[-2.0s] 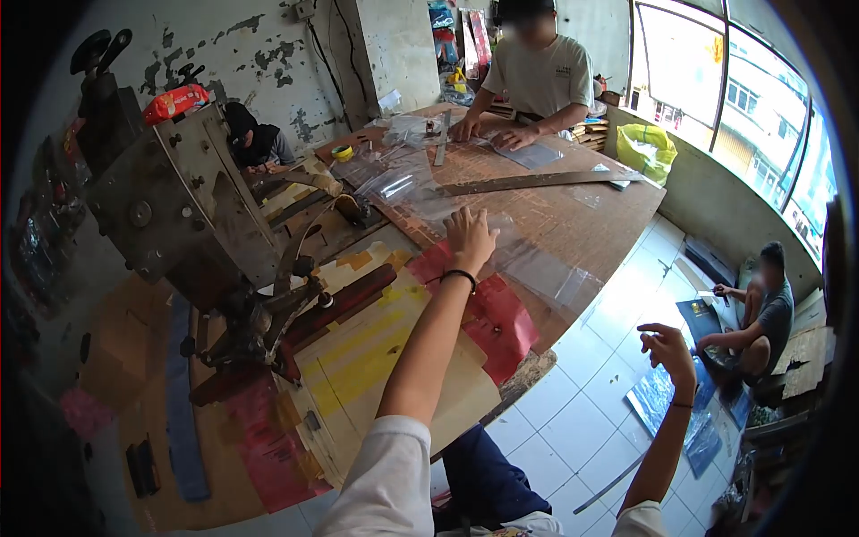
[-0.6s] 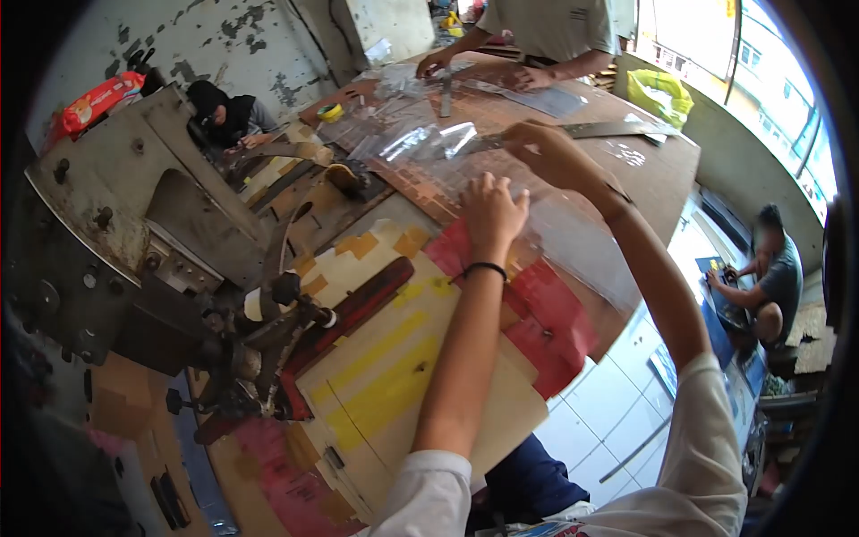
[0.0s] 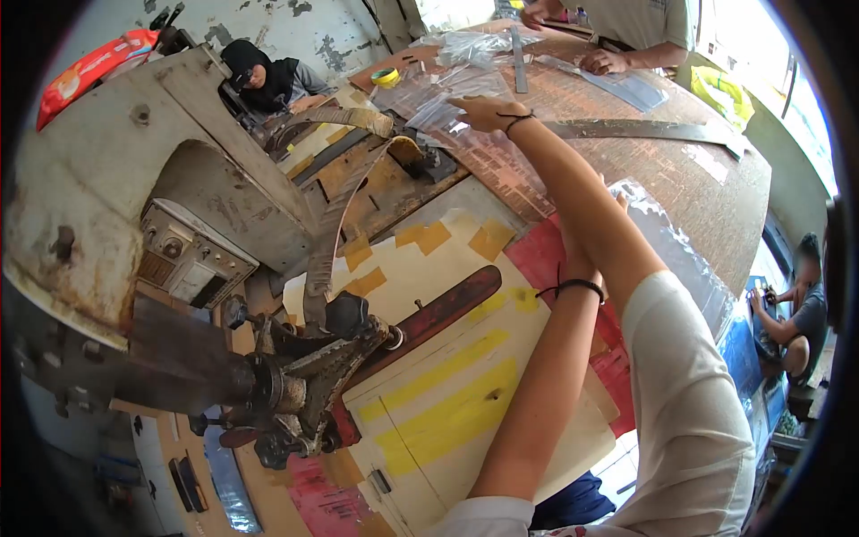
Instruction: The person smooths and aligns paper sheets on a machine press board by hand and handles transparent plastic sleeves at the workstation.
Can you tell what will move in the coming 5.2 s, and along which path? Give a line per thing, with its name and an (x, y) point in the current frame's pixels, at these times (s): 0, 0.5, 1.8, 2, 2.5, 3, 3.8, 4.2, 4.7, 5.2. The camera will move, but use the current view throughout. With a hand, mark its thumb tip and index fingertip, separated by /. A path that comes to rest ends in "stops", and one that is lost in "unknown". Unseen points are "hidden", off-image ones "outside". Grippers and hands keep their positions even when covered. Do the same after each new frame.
long clear plastic sleeve: (628, 215) (628, 215) (605, 208) (609, 214) (676, 286) (707, 347) (699, 383) (695, 384) (696, 393) (733, 438)
left hand: (619, 195)/(596, 172) (624, 198)/(616, 182) (696, 362)/(696, 336) (701, 369)/(698, 352) (712, 417)/(700, 401) (734, 423)/(703, 397) (720, 429)/(724, 427) (724, 430)/(733, 418) (717, 411)/(713, 379) (714, 408)/(714, 405)
right hand: (459, 118)/(447, 102) (720, 318)/(726, 289) (693, 242)/(696, 261) (690, 262)/(698, 282) (765, 348)/(752, 358) (771, 417)/(766, 424) (741, 487)/(719, 447) (722, 456)/(725, 444) (729, 471)/(719, 480) unknown

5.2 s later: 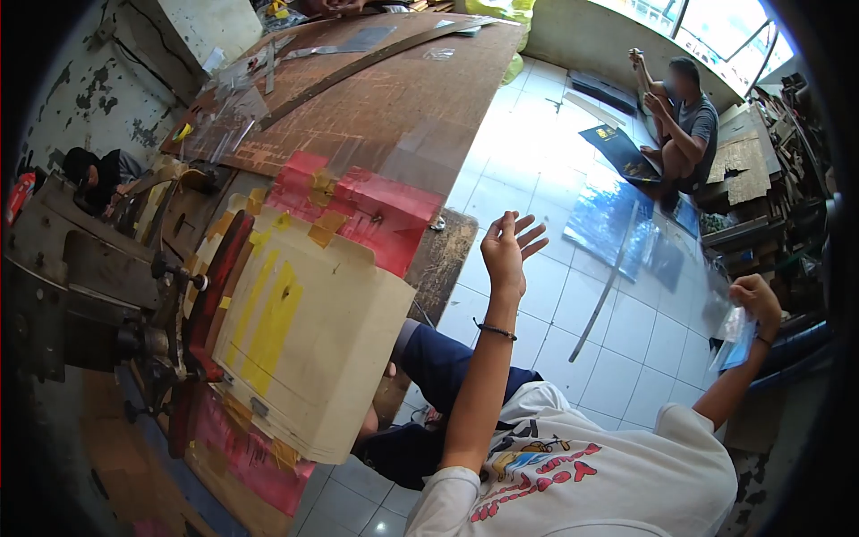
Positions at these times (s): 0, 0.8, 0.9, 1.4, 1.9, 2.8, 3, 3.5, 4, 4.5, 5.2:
long clear plastic sleeve: (591, 235) (660, 264) (660, 269) (592, 270) (590, 279) (553, 278) (553, 261) (547, 239) (542, 254) (634, 163) (642, 150)
left hand: (511, 213)/(520, 214) (529, 268)/(539, 277) (529, 273)/(523, 281) (568, 264)/(572, 260) (568, 255)/(581, 252) (511, 228)/(535, 236) (512, 214)/(535, 218) (518, 191)/(547, 184) (585, 248)/(566, 225) (551, 314)/(550, 309) (401, 185)/(400, 183)
right hand: (732, 288)/(735, 299) (782, 215)/(793, 236) (720, 211)/(739, 222) (580, 253)/(578, 221) (596, 251)/(593, 219) (577, 169)/(574, 163) (583, 210)/(578, 200) (552, 192)/(544, 148) (531, 179)/(558, 162) unknown

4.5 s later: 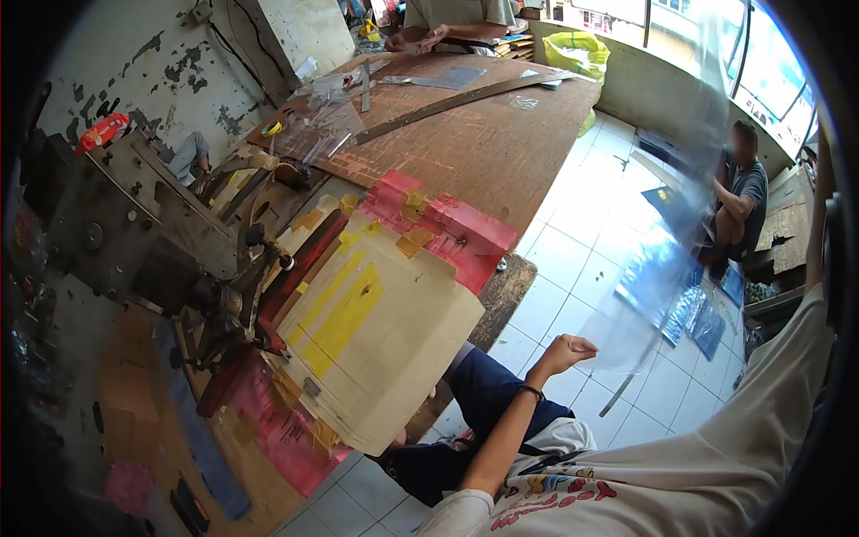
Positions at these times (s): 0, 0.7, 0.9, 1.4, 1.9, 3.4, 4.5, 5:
long clear plastic sleeve: (678, 215) (695, 196) (693, 205) (733, 232) (709, 216) (602, 91) (468, 181) (496, 203)
left hand: (595, 355)/(595, 351) (496, 213)/(494, 210) (547, 270)/(539, 254) (690, 324)/(704, 234) (544, 299)/(547, 293) (426, 95)/(451, 81) (391, 147)/(365, 144) (507, 168)/(476, 150)

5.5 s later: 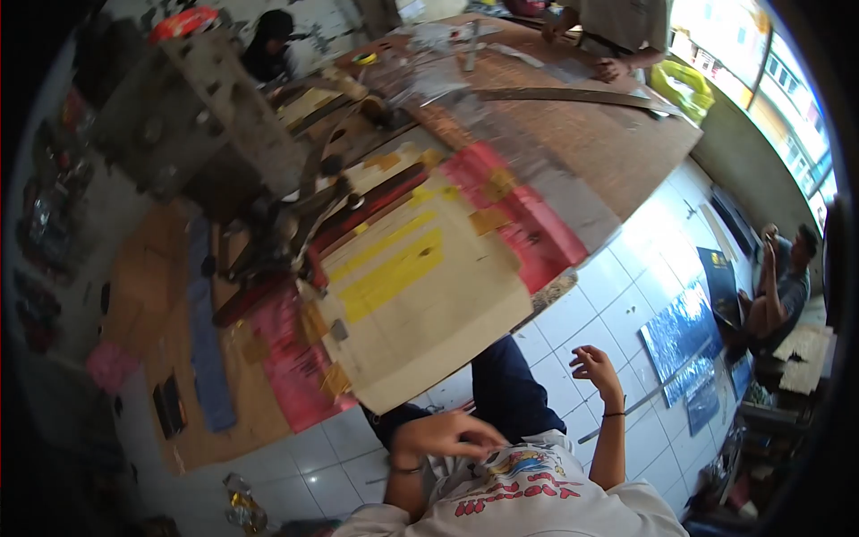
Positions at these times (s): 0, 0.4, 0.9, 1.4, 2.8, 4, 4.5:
left hand: (486, 456)/(502, 442) (239, 410)/(214, 394) (216, 410)/(214, 403) (234, 408)/(228, 391) (243, 413)/(240, 393) (229, 403)/(227, 394) (227, 399)/(223, 393)
right hand: (578, 350)/(572, 355) (491, 399)/(508, 411) (464, 407)/(486, 414) (471, 411)/(492, 411) (339, 470)/(342, 466) (240, 398)/(233, 393) (239, 398)/(236, 392)

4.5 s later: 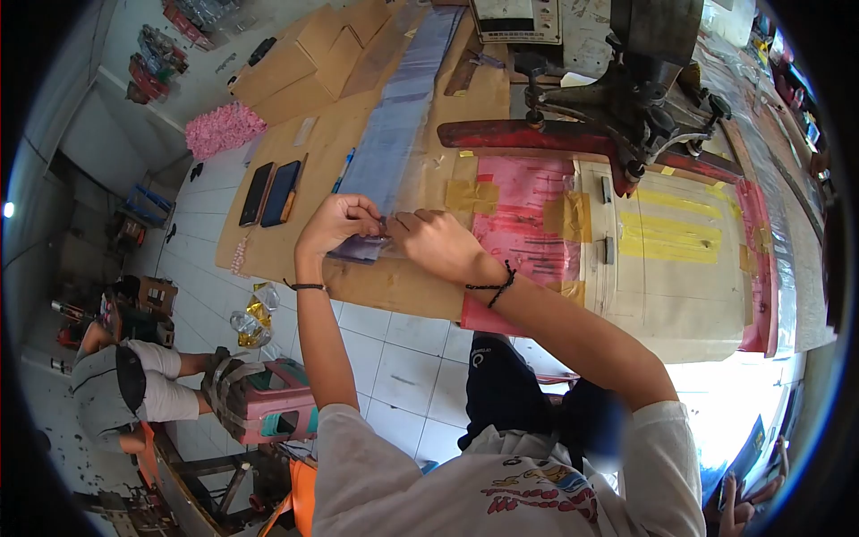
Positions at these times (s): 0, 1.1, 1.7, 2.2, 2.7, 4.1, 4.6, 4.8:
long clear plastic sleeve: (419, 150) (419, 150) (419, 150) (421, 156) (325, 88) (380, 58) stops
left hand: (377, 228)/(376, 218) (377, 223)/(377, 213) (378, 221)/(377, 212) (384, 229)/(386, 222) (204, 100)/(210, 85) (361, 99)/(353, 95) (368, 100)/(351, 108) (359, 101)/(350, 105)

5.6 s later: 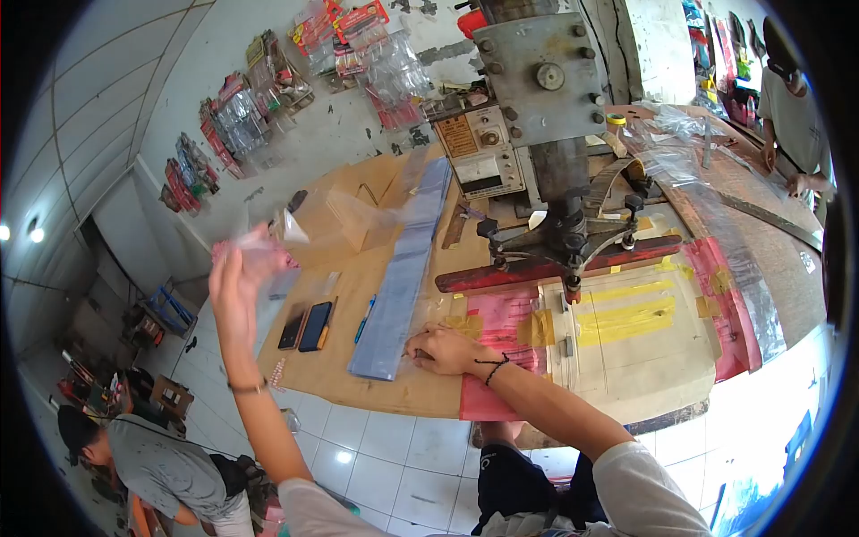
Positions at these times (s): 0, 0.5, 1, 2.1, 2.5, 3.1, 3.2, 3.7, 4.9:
long clear plastic sleeve: (342, 226) (328, 393) (469, 496) outside (465, 513) (526, 511) (575, 479) (620, 386) (612, 368)
left hand: (232, 247)/(255, 236) (285, 469)/(293, 453) outside outside/(415, 534) outside/(469, 516) outside/(513, 530) (515, 531)/(512, 521) (502, 500)/(505, 493) (604, 408)/(608, 375)
right hand: (418, 364)/(417, 356) (414, 351)/(414, 342) (403, 330)/(408, 313) (378, 338)/(386, 330) (477, 472)/(449, 493) (572, 464)/(558, 436) (635, 422)/(636, 397) (693, 338)/(703, 291) (624, 368)/(626, 341)

